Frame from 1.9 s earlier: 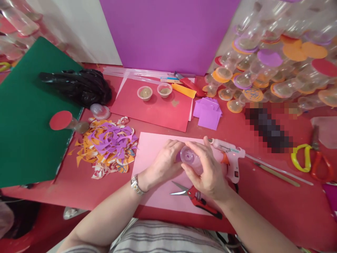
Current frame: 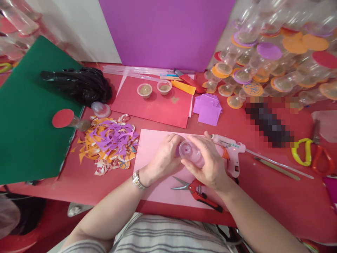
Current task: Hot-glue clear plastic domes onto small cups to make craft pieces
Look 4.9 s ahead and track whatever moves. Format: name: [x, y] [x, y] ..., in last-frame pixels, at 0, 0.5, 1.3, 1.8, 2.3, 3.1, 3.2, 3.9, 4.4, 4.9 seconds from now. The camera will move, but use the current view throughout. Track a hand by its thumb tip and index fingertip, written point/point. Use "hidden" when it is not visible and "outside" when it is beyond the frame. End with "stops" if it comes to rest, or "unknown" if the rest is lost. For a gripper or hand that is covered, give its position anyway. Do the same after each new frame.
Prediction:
left hand: [184, 154]/[185, 148] [181, 153]/[183, 147] [184, 154]/[187, 145] [182, 155]/[185, 147] [183, 154]/[185, 147] [182, 155]/[181, 150] [182, 155]/[181, 150] [184, 157]/[183, 152] [184, 156]/[184, 155] [185, 154]/[181, 152]

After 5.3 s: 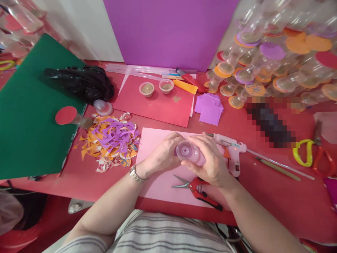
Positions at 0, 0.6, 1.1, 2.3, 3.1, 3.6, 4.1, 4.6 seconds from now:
clear plastic hourglass-shaped cup piece with purple base: [186, 150] [187, 151] [185, 147] [185, 145] [172, 130] [171, 132] [171, 132] [174, 134]
pink hot glue gun: [232, 148] [232, 148] [232, 148] [238, 145] [281, 131] [225, 147] [209, 146] [205, 145]
left hand: [185, 154]/[185, 153] [185, 154]/[185, 153] [190, 157]/[189, 147] [191, 153]/[185, 139] [178, 138]/[171, 126] [173, 132]/[167, 121] [172, 130]/[166, 120] [173, 133]/[169, 121]
right hand: [180, 161]/[185, 138] [180, 160]/[185, 139] [199, 166]/[207, 130] [231, 156]/[240, 154] [244, 149]/[261, 124] [214, 157]/[219, 153] [202, 156]/[211, 156] [201, 154]/[208, 155]

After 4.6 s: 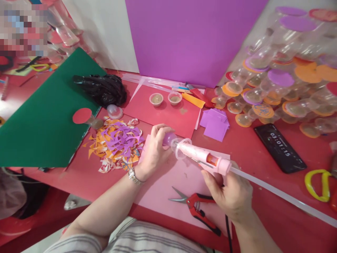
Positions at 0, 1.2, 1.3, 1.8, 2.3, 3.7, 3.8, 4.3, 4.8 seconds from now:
clear plastic hourglass-shaped cup piece with purple base: [177, 145] [178, 147] [178, 147] [177, 148] [174, 141] [174, 138] [174, 137] [189, 156] [188, 162]
pink hot glue gun: [208, 160] [204, 158] [204, 157] [204, 157] [217, 156] [227, 144] [230, 146] [235, 164] [229, 171]
left hand: [177, 143]/[174, 132] [170, 147]/[177, 133] [170, 147]/[177, 134] [171, 148]/[177, 135] [165, 141]/[170, 131] [177, 149]/[176, 133] [178, 150]/[177, 136] [188, 170]/[189, 154] [184, 169]/[188, 165]
right hand: [203, 169]/[209, 171] [196, 171]/[201, 167] [196, 171]/[201, 167] [196, 170]/[200, 166] [206, 171]/[212, 171] [221, 156]/[226, 159] [224, 159]/[230, 160] [232, 174]/[238, 173] [231, 176]/[234, 164]

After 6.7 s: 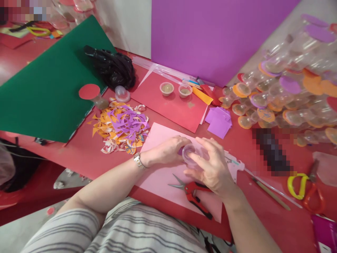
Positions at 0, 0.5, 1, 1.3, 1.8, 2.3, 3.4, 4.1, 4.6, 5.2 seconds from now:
right hand: [183, 169]/[187, 154] [181, 173]/[187, 153] [181, 173]/[185, 153] [215, 164]/[215, 159] [187, 171]/[190, 153] [179, 169]/[188, 153] [194, 172]/[193, 159] [191, 174]/[192, 157] [194, 178]/[193, 156] [215, 171]/[211, 158]

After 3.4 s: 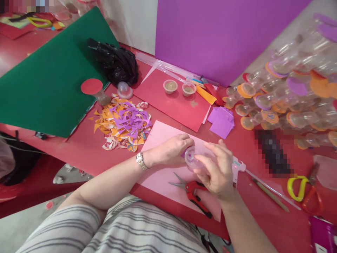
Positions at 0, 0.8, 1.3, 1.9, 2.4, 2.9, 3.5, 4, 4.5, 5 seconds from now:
right hand: [196, 171]/[196, 158] [194, 173]/[194, 156] [197, 177]/[195, 155] [219, 171]/[215, 158] [192, 173]/[194, 155] [201, 175]/[196, 154] [214, 167]/[211, 158] [204, 173]/[198, 159] [203, 172]/[197, 159] [190, 165]/[192, 156]

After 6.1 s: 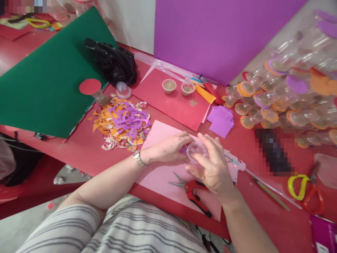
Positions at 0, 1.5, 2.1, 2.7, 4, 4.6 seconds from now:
clear plastic hourglass-shaped cup piece with purple base: [193, 151] [193, 150] [193, 152] [193, 150] [203, 147] [198, 147]
left hand: [189, 158]/[193, 150] [188, 159]/[190, 150] [189, 159]/[190, 150] [189, 158]/[190, 152] [199, 153]/[194, 133] [195, 153]/[198, 137]
right hand: [185, 166]/[187, 155] [189, 166]/[191, 154] [194, 170]/[194, 149] [189, 166]/[190, 154] [200, 158]/[218, 135] [197, 160]/[209, 136]

